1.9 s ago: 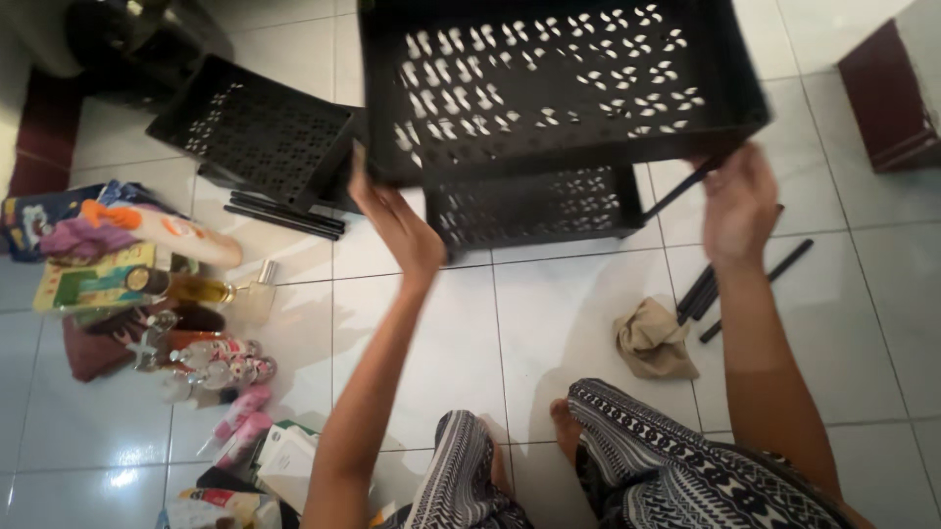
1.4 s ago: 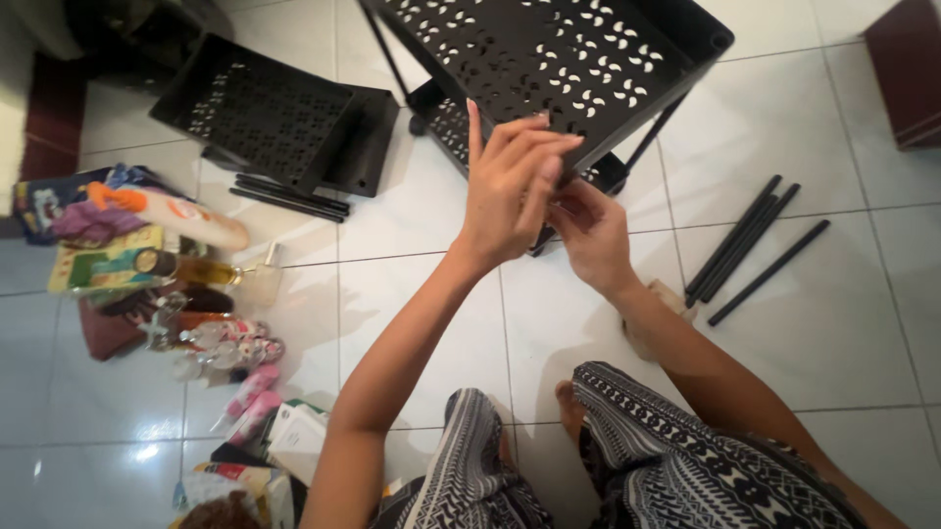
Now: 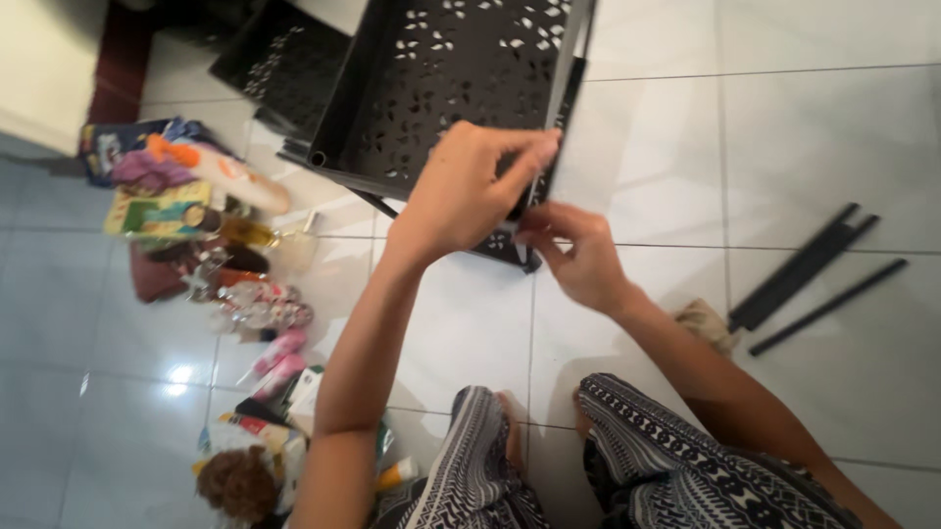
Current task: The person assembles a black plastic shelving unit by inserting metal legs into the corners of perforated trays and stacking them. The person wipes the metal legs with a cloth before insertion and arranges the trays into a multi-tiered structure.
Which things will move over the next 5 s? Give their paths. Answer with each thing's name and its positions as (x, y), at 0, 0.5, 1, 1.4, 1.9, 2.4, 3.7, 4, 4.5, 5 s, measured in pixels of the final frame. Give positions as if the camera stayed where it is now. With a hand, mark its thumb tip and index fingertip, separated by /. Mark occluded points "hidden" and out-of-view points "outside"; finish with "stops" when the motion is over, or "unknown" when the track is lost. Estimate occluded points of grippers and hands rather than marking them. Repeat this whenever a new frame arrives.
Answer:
black plastic shelving cart: (456, 103) (430, 125) (438, 138) (435, 135) (470, 84) (571, 37) (634, 44) (624, 51) (611, 57) (737, 50)
left hand: (547, 152)/(557, 136) (490, 202)/(531, 172) (484, 218)/(524, 195) (478, 210)/(522, 184) (481, 207)/(519, 103) (451, 166)/(512, 106) (557, 128)/(529, 130) (502, 128)/(514, 94) (506, 120)/(507, 109) (731, 150)/(738, 116)
right hand: (527, 235)/(520, 224) (481, 267)/(476, 245) (473, 272)/(463, 264) (467, 270)/(462, 263) (601, 162)/(595, 149) (788, 54)/(752, 43) (812, 182)/(781, 176) outside (650, 104)/(678, 126) (908, 12)/outside

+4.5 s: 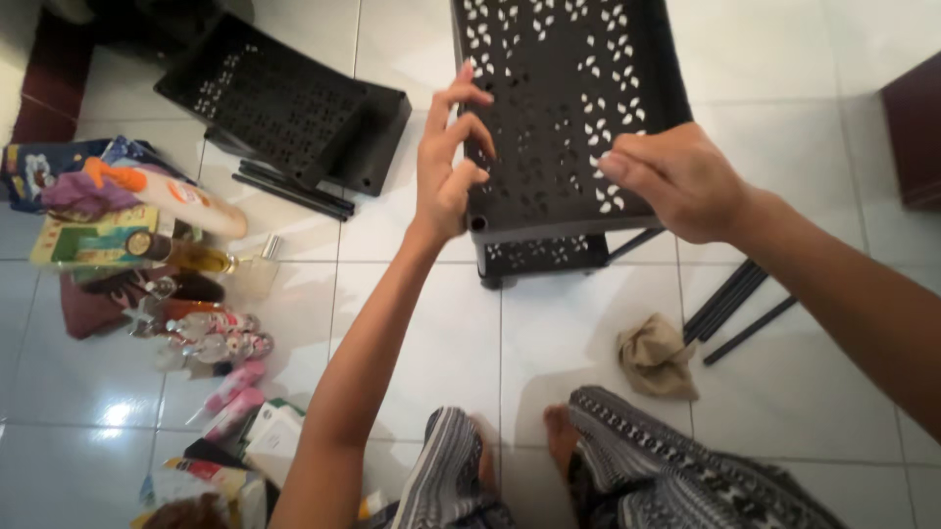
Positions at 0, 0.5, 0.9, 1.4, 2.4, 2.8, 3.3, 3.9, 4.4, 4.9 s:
black plastic shelving cart: (566, 125) (659, 127) (633, 98) (637, 126) (643, 124) (598, 96) (568, 108) (592, 95) (565, 79) (537, 108)
left hand: (473, 172)/(473, 162) (673, 202)/(677, 173) (651, 197)/(657, 190) (561, 214)/(554, 183) (488, 184)/(495, 159) (541, 217)/(551, 174) (546, 235)/(539, 153) (543, 228)/(521, 123) (501, 209)/(470, 169) (338, 116)/(312, 80)
right hand: (602, 161)/(626, 179) (800, 100)/(831, 59) (724, 194)/(804, 37) (760, 188)/(743, 132) (477, 293)/(445, 213) (645, 205)/(579, 191) (590, 126)/(559, 42) (451, 192)/(428, 104) (675, 130)/(685, 148) (557, 238)/(543, 203)

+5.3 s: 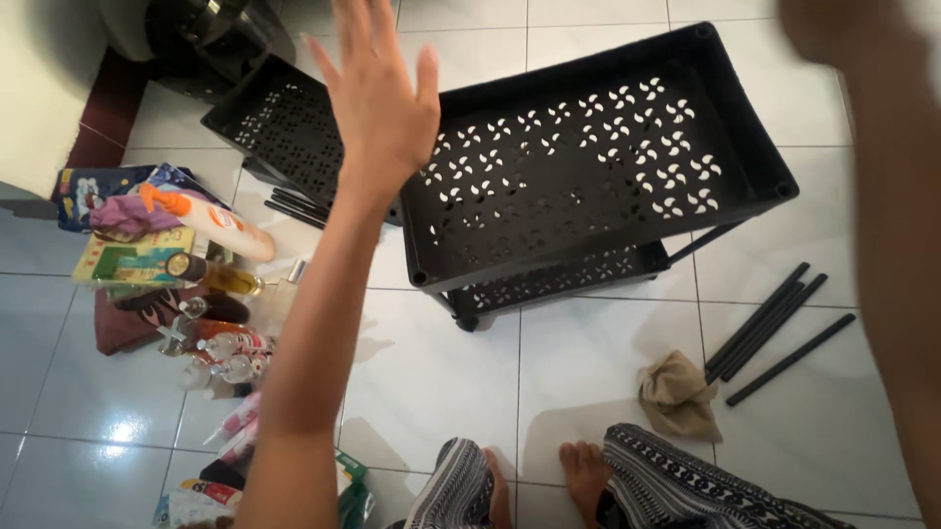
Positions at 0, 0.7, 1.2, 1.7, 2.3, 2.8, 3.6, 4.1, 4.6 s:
beige cloth: (678, 395) (678, 395) (678, 395) (678, 395) (652, 393) (751, 422) (800, 450) (813, 422) (683, 375)
black metal rod: (756, 317) (756, 317) (756, 317) (756, 317) (756, 317) (844, 299) (841, 411) (848, 371) (732, 370)
left hand: (431, 75)/(375, 7) (498, 212)/(444, 146) (453, 211)/(426, 168) (483, 347)/(486, 355) (686, 339)/(671, 334) (693, 338)/(689, 328) (747, 488)/(733, 479) (697, 425)/(689, 434) (665, 331)/(658, 342)
right hand: (679, 59)/(696, 4) (698, 139)/(761, 49) (563, 294)/(564, 227) (547, 385)/(552, 388) (608, 414)/(631, 377) (749, 430)/(765, 423) (875, 441)/(853, 448) (891, 444)/(846, 405) (685, 349)/(658, 352)

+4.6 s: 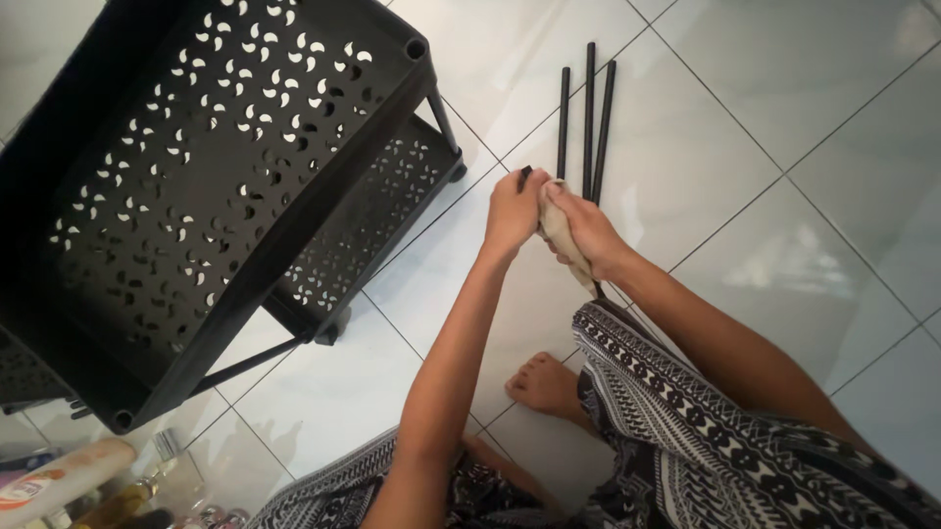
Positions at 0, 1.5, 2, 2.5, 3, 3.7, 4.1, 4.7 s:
beige cloth: (562, 235) (646, 222) (675, 221) (704, 146) (733, 86) (577, 193) (570, 286) (671, 233)
black metal rod: (568, 242) (521, 190) (517, 176) stops
black metal rod: (563, 129) (563, 129) (599, 110) (711, 192) (712, 165) (581, 226) (529, 154) (508, 162)
left hand: (535, 175)/(541, 187) (536, 142)/(520, 107) (571, 180)/(560, 180) (674, 246)/(659, 247) (657, 230)/(652, 240) (555, 124)/(562, 139) (523, 58)/(529, 79) (538, 127)/(516, 84)
right hand: (558, 185)/(541, 207) (657, 179)/(628, 190) (705, 167)/(666, 172) (731, 95)/(710, 116) (750, 60)/(716, 66) (575, 175)/(571, 169) (581, 257)/(566, 252) (685, 210)/(666, 214)

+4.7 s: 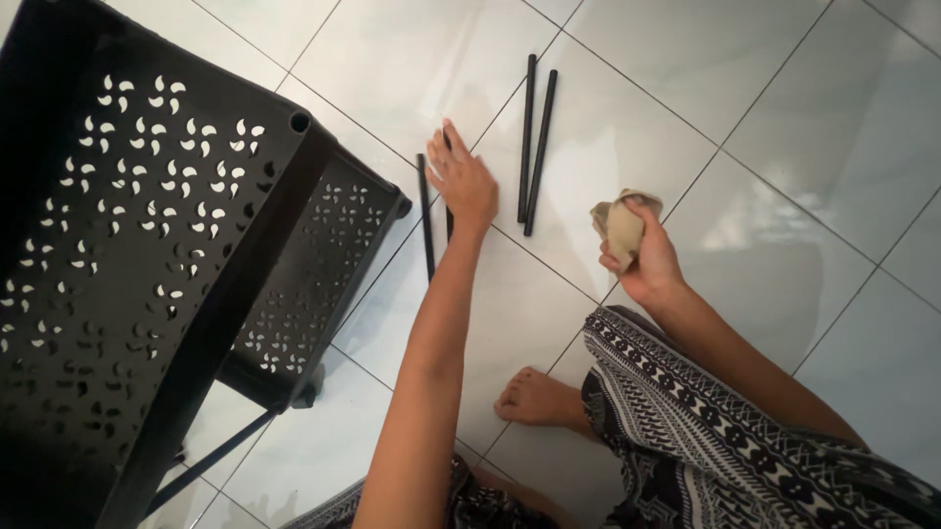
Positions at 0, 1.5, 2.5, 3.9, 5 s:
beige cloth: (622, 228) (623, 135) (503, 254) (610, 279) (752, 83)
black metal rod: (448, 198) (496, 206) stops
black metal rod: (526, 140) (630, 201) (529, 277) (467, 217) (467, 217)
black metal rod: (541, 153) (541, 153) (541, 153) (538, 217) (740, 176)
left hand: (478, 155)/(445, 122) (613, 237)/(605, 243) (460, 152)/(484, 172) (531, 267)/(519, 267) (661, 257)/(651, 287)
right hand: (630, 204)/(615, 210) (653, 68)/(646, 81) (482, 234)/(481, 247) (629, 233)/(614, 230) (846, 6)/(744, 60)

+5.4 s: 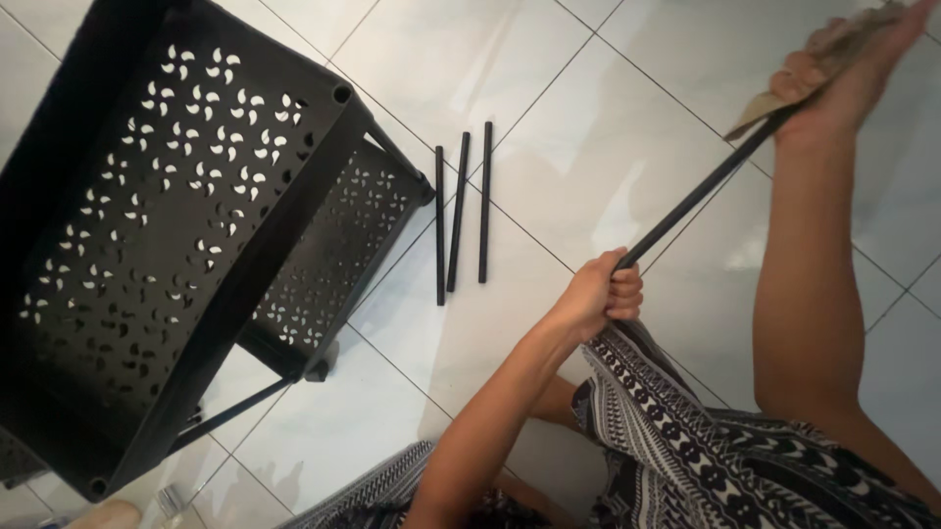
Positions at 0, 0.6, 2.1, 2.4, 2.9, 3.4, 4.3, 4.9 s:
beige cloth: (816, 71) (630, 172) (534, 268) (534, 268) (534, 268) (534, 268) hidden hidden
black metal rod: (713, 182) (633, 159) (375, 280) outside outside outside hidden hidden
left hand: (621, 246)/(610, 278) (575, 227)/(572, 246) (372, 41)/(415, 103) outside outside outside unknown
right hand: (930, 28)/(841, 51) (645, 117)/(615, 145) (518, 192)/(522, 167) (196, 458)/(135, 419) outside outside outside outside

